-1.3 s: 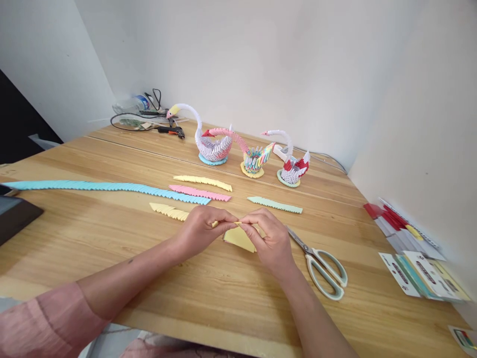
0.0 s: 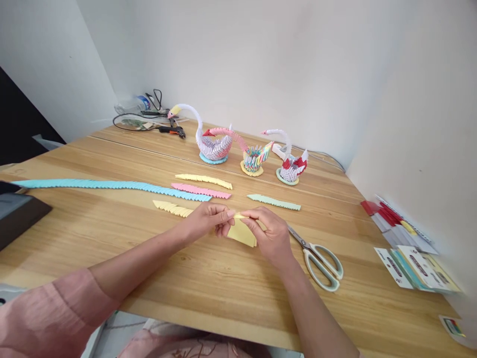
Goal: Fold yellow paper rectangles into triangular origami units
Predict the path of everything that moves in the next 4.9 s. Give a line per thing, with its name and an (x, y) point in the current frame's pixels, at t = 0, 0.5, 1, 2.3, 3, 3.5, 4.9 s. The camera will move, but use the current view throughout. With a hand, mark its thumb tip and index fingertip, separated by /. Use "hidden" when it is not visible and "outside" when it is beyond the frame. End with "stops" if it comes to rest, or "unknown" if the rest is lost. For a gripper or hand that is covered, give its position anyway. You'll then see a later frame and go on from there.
small folded yellow paper unit: (238, 216) (239, 214) (236, 217) (236, 221) (237, 214) (239, 214) (228, 222)
thick chain of yellow origami units: (179, 210) (179, 210) (179, 210) (179, 210) (179, 210) (179, 210) (216, 220)
left hand: (238, 211)/(233, 228) (236, 215)/(236, 216) (234, 216)/(233, 219) (235, 223)/(233, 233) (239, 217)/(242, 217) (235, 210)/(232, 219) (214, 223)/(219, 224)
right hand: (244, 217)/(239, 216) (244, 216)/(241, 214) (241, 218)/(237, 217) (240, 221)/(237, 221) (244, 217)/(242, 214) (242, 217)/(239, 211) (237, 223)/(232, 223)

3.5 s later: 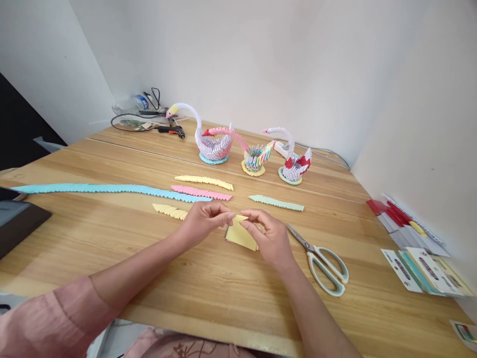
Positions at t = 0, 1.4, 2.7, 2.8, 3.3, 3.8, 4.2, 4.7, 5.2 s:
small folded yellow paper unit: (240, 218) (229, 226) (232, 228) (232, 228) (240, 223) (236, 223) (235, 226) (236, 224) (232, 227)
thick chain of yellow origami units: (177, 213) (216, 225) (217, 227) stops
left hand: (236, 215)/(233, 224) (214, 228)/(220, 229) (216, 229)/(224, 228) stops
right hand: (243, 221)/(240, 215) (238, 228)/(233, 228) (235, 225)/(234, 226) (236, 223)/(234, 227) (236, 227)/(238, 221) (238, 227)/(238, 230) (237, 229)/(238, 231) (241, 232)/(232, 214) (237, 229)/(229, 222)

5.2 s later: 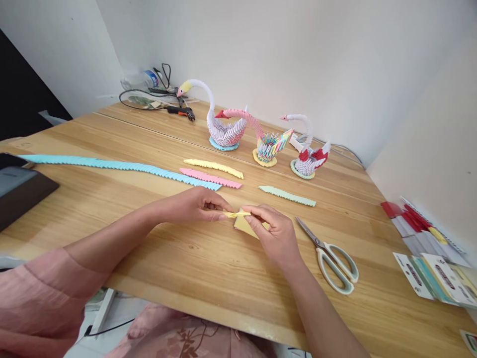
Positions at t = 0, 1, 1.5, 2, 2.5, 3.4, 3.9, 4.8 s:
small folded yellow paper unit: (243, 214) (235, 219) (232, 221) (232, 219) (223, 208) hidden hidden hidden
thick chain of yellow origami units: (230, 215) (229, 218) (226, 219) (226, 217) (204, 202) (189, 197) stops
yellow paper rectangle: hidden hidden hidden hidden (250, 218) (255, 209) (262, 214) (257, 205)
left hand: (228, 218)/(234, 217) (228, 221)/(236, 222) (228, 223)/(233, 222) (226, 219)/(232, 220) (218, 208)/(219, 204) (253, 215)/(258, 190) (260, 213)/(262, 187) (260, 218)/(257, 209)
right hand: (248, 217)/(240, 209) (238, 222)/(236, 213) (237, 220)/(232, 219) (257, 207)/(250, 206) (249, 238)/(246, 214) (267, 210)/(260, 213) (266, 208)/(262, 206) (269, 212)/(270, 216)

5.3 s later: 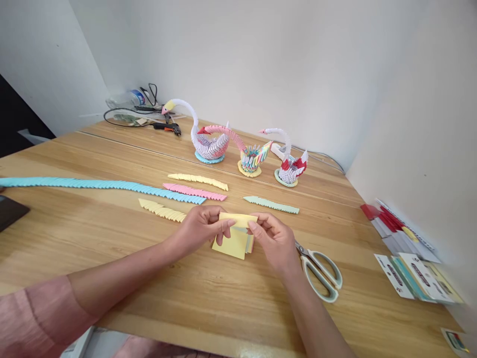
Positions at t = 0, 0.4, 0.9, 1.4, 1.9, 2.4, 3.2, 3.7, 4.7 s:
left hand: (236, 221)/(228, 233) (236, 219)/(226, 235) (236, 219)/(225, 236) (235, 219)/(224, 237) (239, 225)/(225, 241) (238, 224)/(225, 240) (234, 220)/(225, 233) (235, 217)/(229, 234) (238, 229)/(235, 246)
right hand: (250, 222)/(248, 219) (250, 222)/(247, 220) (251, 220)/(248, 223) (254, 219)/(250, 227) (242, 225)/(244, 233) (241, 230)/(245, 239) (246, 226)/(247, 231) (254, 223)/(249, 212) (245, 229)/(248, 235)

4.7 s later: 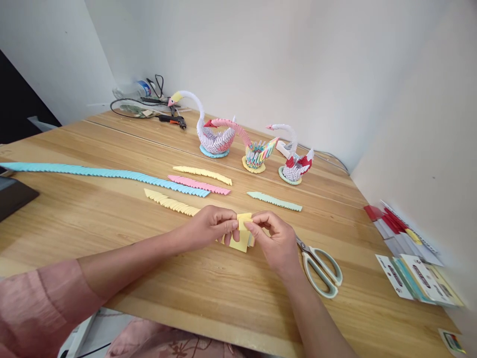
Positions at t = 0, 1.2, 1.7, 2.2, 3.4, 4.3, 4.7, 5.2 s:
left hand: (242, 222)/(239, 239) (243, 227)/(240, 235) (243, 219)/(239, 232) (241, 223)/(239, 224) (243, 224)/(236, 233) (242, 220)/(245, 226) (241, 219)/(246, 227) (244, 223)/(240, 233)
right hand: (249, 222)/(252, 228) (252, 224)/(245, 228) (260, 223)/(255, 223) (260, 221)/(254, 223) (254, 222)/(249, 224) stops

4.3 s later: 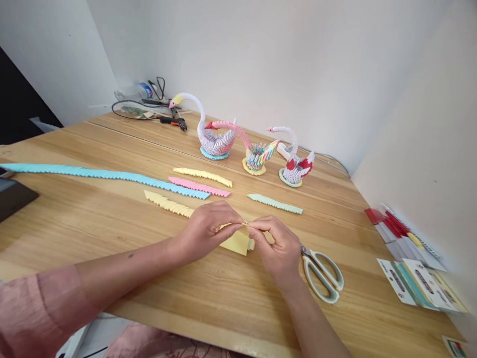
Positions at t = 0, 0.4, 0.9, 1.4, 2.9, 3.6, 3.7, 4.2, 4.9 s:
yellow paper rectangle: (245, 225) (246, 225) (244, 225) (242, 234) (246, 224) (246, 223) (247, 224) (244, 221) (237, 220)
left hand: (241, 223)/(245, 229) (241, 222)/(246, 230) (243, 226)/(239, 236) (246, 238)/(230, 246) (242, 228)/(234, 236) (238, 227)/(233, 235) (243, 229)/(238, 233) (242, 221)/(239, 223) (243, 220)/(241, 230)
right hand: (251, 226)/(248, 229) (251, 226)/(249, 230) (251, 224)/(250, 225) (250, 228)/(246, 232) (251, 224)/(250, 229) (253, 222)/(252, 221) (252, 222)/(250, 223) (255, 224)/(247, 210) (257, 224)/(245, 228)

